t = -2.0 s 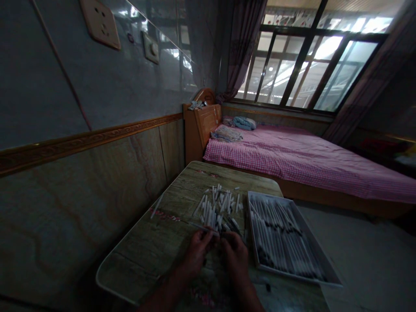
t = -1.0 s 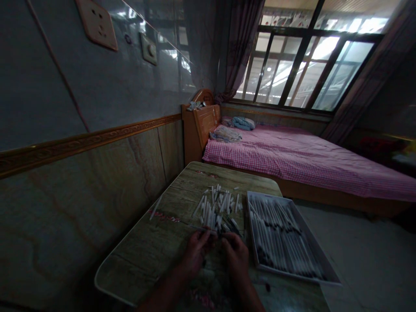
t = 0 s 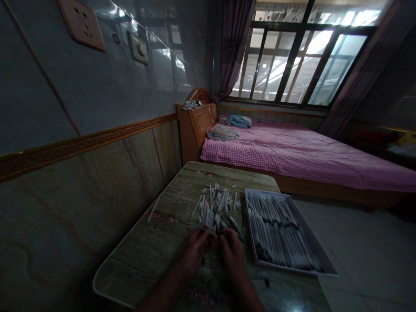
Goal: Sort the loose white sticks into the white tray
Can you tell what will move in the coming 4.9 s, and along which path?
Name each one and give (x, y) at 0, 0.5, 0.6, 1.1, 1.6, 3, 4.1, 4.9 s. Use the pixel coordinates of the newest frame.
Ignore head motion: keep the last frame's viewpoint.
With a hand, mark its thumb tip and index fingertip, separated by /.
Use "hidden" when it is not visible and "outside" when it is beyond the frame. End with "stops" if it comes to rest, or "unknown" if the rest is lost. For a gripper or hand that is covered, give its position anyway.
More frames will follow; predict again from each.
thin translucent stick: (205, 229) (207, 229) (206, 229) (208, 229) (207, 231) hidden (213, 237) (207, 230)
left hand: (209, 231)/(209, 229) (210, 232)/(209, 229) (211, 232)/(209, 229) (214, 233)/(211, 230) (215, 235)/(212, 231) (235, 280)/(236, 274) (214, 240)/(217, 243) (207, 233)/(208, 231)
right hand: (222, 237)/(219, 235) (219, 239)/(216, 238) (219, 239)/(216, 238) (220, 238)/(217, 237) (221, 238)/(217, 237) (236, 234)/(229, 232) (222, 247)/(219, 246) (213, 239)/(208, 235)

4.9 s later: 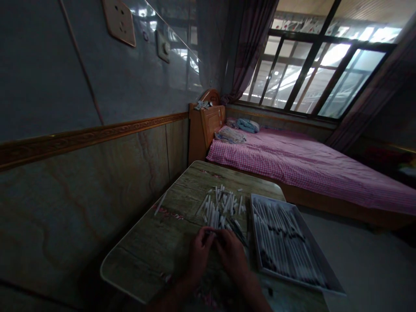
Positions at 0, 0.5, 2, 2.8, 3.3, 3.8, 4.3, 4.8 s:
white stick: hidden (196, 222) (200, 221) (210, 228) stops
left hand: (213, 233)/(214, 232) (200, 219)/(201, 221) (203, 220)/(203, 221) (203, 220)/(205, 222) (204, 220)/(206, 226) (207, 221)/(206, 227) (208, 223)/(209, 226) (205, 221)/(208, 224)
right hand: (218, 240)/(214, 236) (213, 217)/(209, 214) (214, 221)/(211, 220) (224, 241)/(218, 236) (226, 241)/(219, 236) stops

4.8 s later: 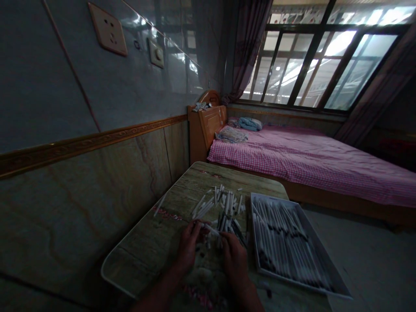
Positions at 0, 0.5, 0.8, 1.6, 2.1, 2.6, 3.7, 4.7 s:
white stick: (209, 228) (210, 228) (211, 228) (214, 231) (216, 233) (216, 232) (209, 230) (201, 225)
white stick: hidden hidden hidden (227, 236) (241, 234) (242, 234) (227, 240) (223, 231)
left hand: (201, 222)/(205, 224) (208, 227)/(207, 223) (209, 228)/(210, 222) (209, 228)/(208, 227) (216, 233)/(213, 232) (216, 233)/(213, 232) (207, 227)/(207, 227) (205, 224)/(203, 221)
right hand: (225, 240)/(219, 236) (227, 240)/(221, 237) (229, 239)/(224, 237) (233, 234)/(231, 231) (230, 234)/(229, 232) (230, 234)/(230, 233) (223, 241)/(220, 236) (239, 233)/(235, 230)

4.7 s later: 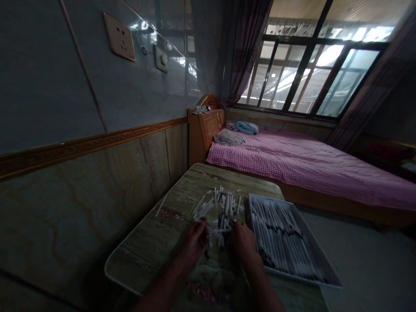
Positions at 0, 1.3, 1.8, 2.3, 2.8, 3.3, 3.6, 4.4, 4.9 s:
left hand: (207, 223)/(205, 220) (204, 220)/(206, 222) (208, 221)/(206, 222) (209, 221)/(207, 222) (210, 222)/(208, 222) (209, 222)/(207, 222) (209, 223)/(209, 222) (211, 223)/(209, 223) (212, 224)/(212, 224)
right hand: (239, 232)/(235, 229) (228, 240)/(220, 235) (226, 241)/(218, 239) (226, 239)/(219, 236) (227, 238)/(220, 234) (224, 239)/(217, 237) (224, 238)/(216, 234) (229, 235)/(222, 231) (225, 239)/(217, 235)

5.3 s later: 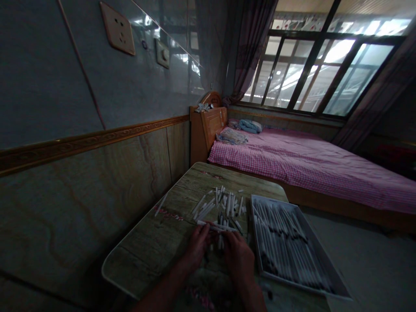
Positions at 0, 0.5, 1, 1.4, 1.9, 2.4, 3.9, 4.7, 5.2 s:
white stick: (207, 224) (205, 224) (205, 224) (209, 228) (197, 213) (216, 210) hidden hidden hidden
white stick: (226, 228) (223, 227) (226, 228) (225, 227) (224, 227) (226, 219) (229, 221) stops
left hand: (211, 224)/(212, 225) (209, 223)/(211, 225) (209, 223)/(211, 225) (212, 226)/(211, 224) (190, 212)/(192, 214) (206, 205)/(209, 209) (209, 203)/(208, 206) (217, 210)/(215, 211) (220, 213)/(218, 212)
right hand: (228, 240)/(220, 234) (227, 237)/(219, 233) (227, 242)/(220, 236) (228, 244)/(223, 235) (223, 248)/(217, 245) (226, 236)/(220, 232) (229, 232)/(225, 225) (226, 231)/(223, 230) (233, 226)/(233, 225)

